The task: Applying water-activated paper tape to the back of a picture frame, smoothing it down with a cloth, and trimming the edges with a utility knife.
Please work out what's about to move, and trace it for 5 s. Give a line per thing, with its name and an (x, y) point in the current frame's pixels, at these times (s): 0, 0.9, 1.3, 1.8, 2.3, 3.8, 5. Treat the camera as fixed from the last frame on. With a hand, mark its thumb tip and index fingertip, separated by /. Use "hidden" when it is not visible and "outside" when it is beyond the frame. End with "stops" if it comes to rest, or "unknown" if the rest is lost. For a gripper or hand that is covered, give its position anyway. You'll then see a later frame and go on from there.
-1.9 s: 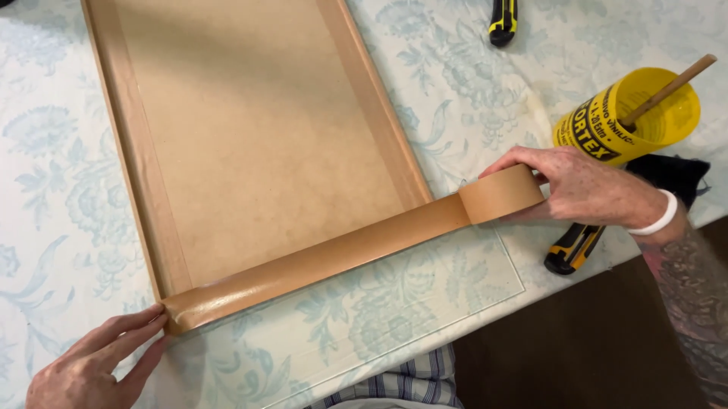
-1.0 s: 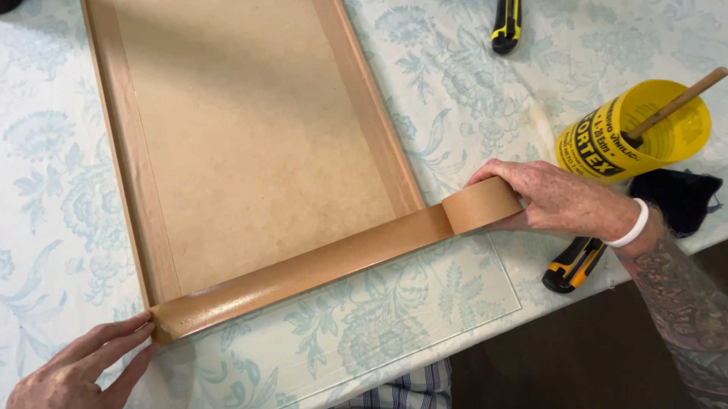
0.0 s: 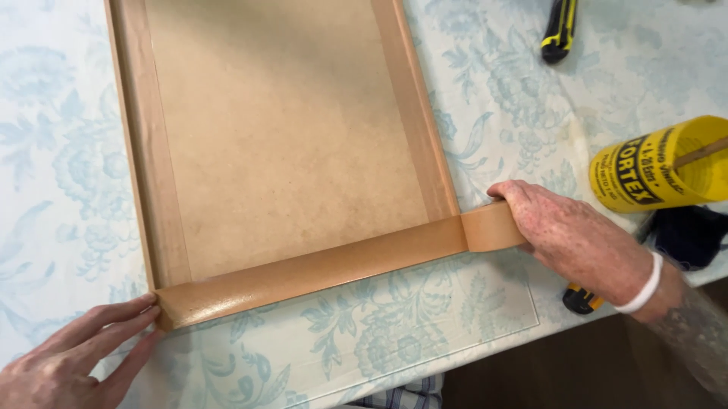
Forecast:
brown paper tape roll: (493, 226) (520, 223) (539, 209) (526, 218) (538, 224) stops
brown paper tape strip: (309, 274) (307, 273) (389, 274) (548, 396) (580, 394) (535, 335) (562, 356)
left hand: (152, 323)/(158, 301) (447, 242)/(445, 208) (471, 239)/(462, 228) (540, 408)/(531, 400) (574, 356)/(570, 348) (569, 278)/(554, 255) (588, 306)/(575, 283)
right hand: (536, 230)/(492, 196) (525, 243)/(519, 192) (547, 223)/(559, 171) (546, 217)/(534, 175) (604, 358)/(610, 323) (579, 274)/(577, 255) (617, 299)/(600, 287)

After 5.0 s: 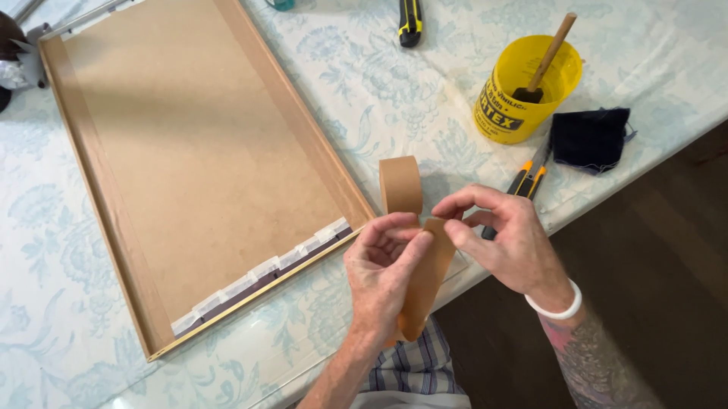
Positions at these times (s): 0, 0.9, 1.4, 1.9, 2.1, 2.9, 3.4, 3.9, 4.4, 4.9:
brown paper tape strip: (423, 284) (434, 282) (434, 278) (422, 279) (430, 287) (428, 289) (428, 293) (435, 280) (433, 269) (419, 273)
left hand: (428, 236)/(417, 222) (437, 235)/(427, 219) (438, 241)/(435, 225) (423, 233)/(421, 223) (428, 234)/(429, 226) (436, 237)/(433, 230) (434, 238)/(434, 237) (436, 236)/(437, 237) (425, 235)/(428, 234) (410, 230)/(410, 228)
right hand: (452, 223)/(439, 219) (439, 222)/(435, 225) (450, 224)/(444, 224) (452, 222)/(448, 222) (444, 224)/(438, 225) (440, 226)/(438, 230) (443, 232)/(441, 232) (448, 231)/(448, 232) (474, 233)/(470, 235) (452, 238)/(445, 227)

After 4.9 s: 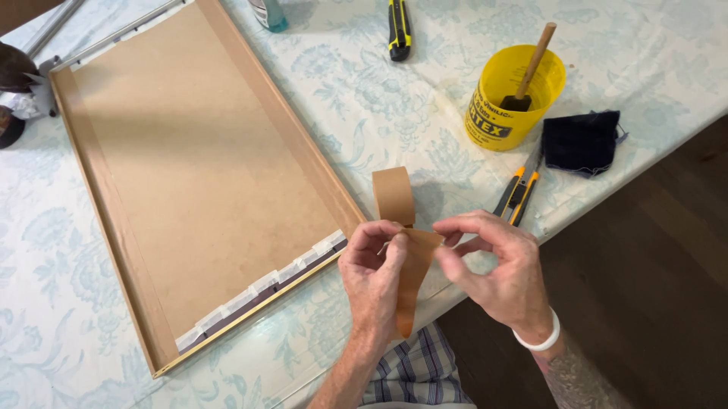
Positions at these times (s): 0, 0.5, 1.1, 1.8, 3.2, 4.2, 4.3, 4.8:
brown paper tape strip: (411, 278) (407, 310) (408, 286) (414, 283) (415, 284) (417, 290) (408, 291) (413, 294)
orange and black utility knife: (515, 197) (515, 197) (515, 197) (515, 197) (522, 253) (495, 230) (499, 228) (490, 234)
left hand: (401, 236)/(401, 234) (417, 237)/(417, 239) (393, 227)/(391, 231) (406, 247)/(407, 248) (407, 228)/(414, 233) (429, 248)/(422, 235) (427, 248)/(421, 235) (435, 251)/(426, 249)
right hand: (441, 243)/(434, 233) (428, 242)/(431, 239) (433, 240)/(434, 242) (482, 239)/(485, 242) (532, 259)/(508, 234) (508, 231)/(482, 206) (512, 233)/(487, 204) (509, 234)/(482, 208)

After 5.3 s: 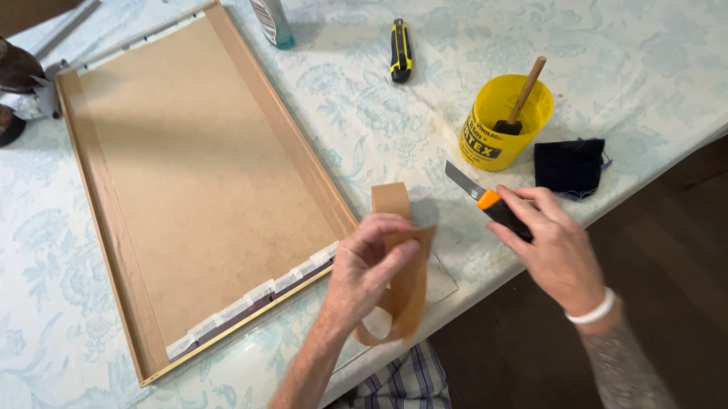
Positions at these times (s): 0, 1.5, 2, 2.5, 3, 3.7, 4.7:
brown paper tape roll: (390, 200) (357, 166) stops
brown paper tape strip: (408, 290) (322, 347) (320, 329) (334, 351) (337, 376) (233, 347) (308, 387)
orange and black utility knife: (504, 214) (483, 226) stops
left hand: (408, 245)/(416, 233) (307, 311)/(325, 318) (308, 287)/(285, 271) (288, 296)/(287, 270) (304, 293)/(308, 281) (29, 376)/(22, 371) (262, 311)/(275, 286)
right hand: (490, 230)/(499, 186) (356, 158)/(355, 142) (350, 189)/(343, 179) (322, 294)/(314, 277) (325, 349)/(326, 324) (412, 324)/(398, 296) (301, 333)/(304, 322)

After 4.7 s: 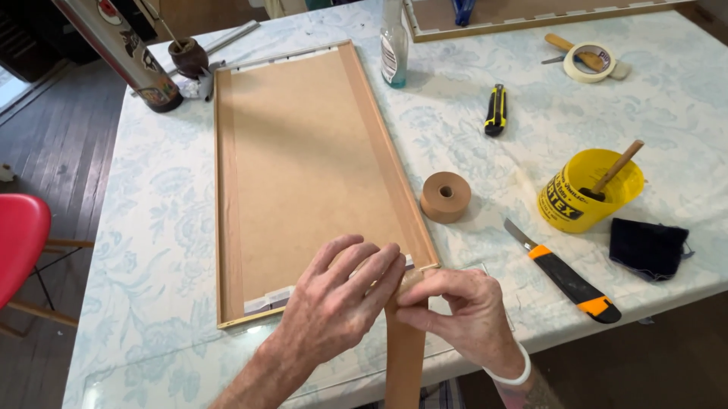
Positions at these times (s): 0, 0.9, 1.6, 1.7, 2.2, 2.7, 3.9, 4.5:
brown paper tape strip: (404, 352) (371, 342) (335, 337) (356, 326) (409, 307) (377, 312) (327, 337) (319, 336)
foam brush with wooden handle: (613, 172) (613, 172) (613, 172) (613, 172) (613, 172) (605, 176) (450, 292) (272, 386)
left hand: (391, 275)/(399, 261) (263, 289)/(267, 277) (216, 367)/(218, 351) (347, 349)/(344, 335) (390, 323)/(395, 318) (352, 338)/(367, 331) (311, 342)/(312, 330) (309, 347)/(305, 335)
right hand: (396, 311)/(405, 302) (449, 383)/(460, 359) (428, 307)/(421, 302) (426, 301)/(418, 292) (640, 144)/(674, 128) (602, 163)/(612, 167) (509, 275)/(480, 273) (322, 372)/(286, 378)

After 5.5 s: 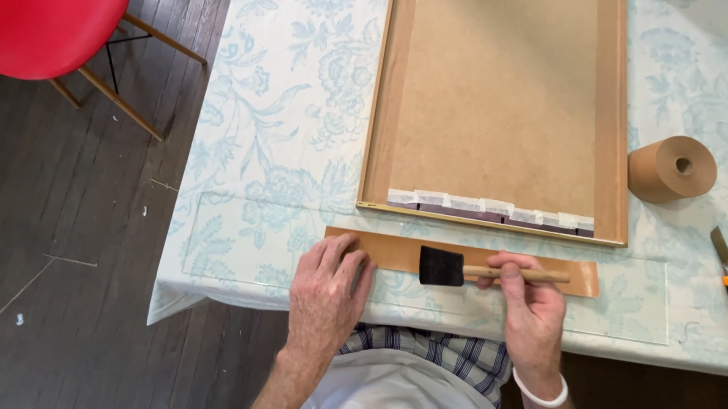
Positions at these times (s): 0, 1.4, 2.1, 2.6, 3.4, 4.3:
brown paper tape strip: (469, 259) (455, 258) (466, 262) (464, 260) (404, 251) (453, 260)
foam brush with wooden handle: (478, 270) (555, 273) (555, 315) (544, 279) (463, 257) (545, 275)
left hand: (371, 260)/(365, 257) (377, 264)/(375, 243) (377, 256)/(376, 246) (373, 256)/(374, 244) stops
right hand: (506, 272)/(491, 266) (569, 268)/(560, 270) (583, 310)/(569, 307) (549, 279)/(550, 274) (460, 259)/(460, 252) (551, 278)/(550, 270)

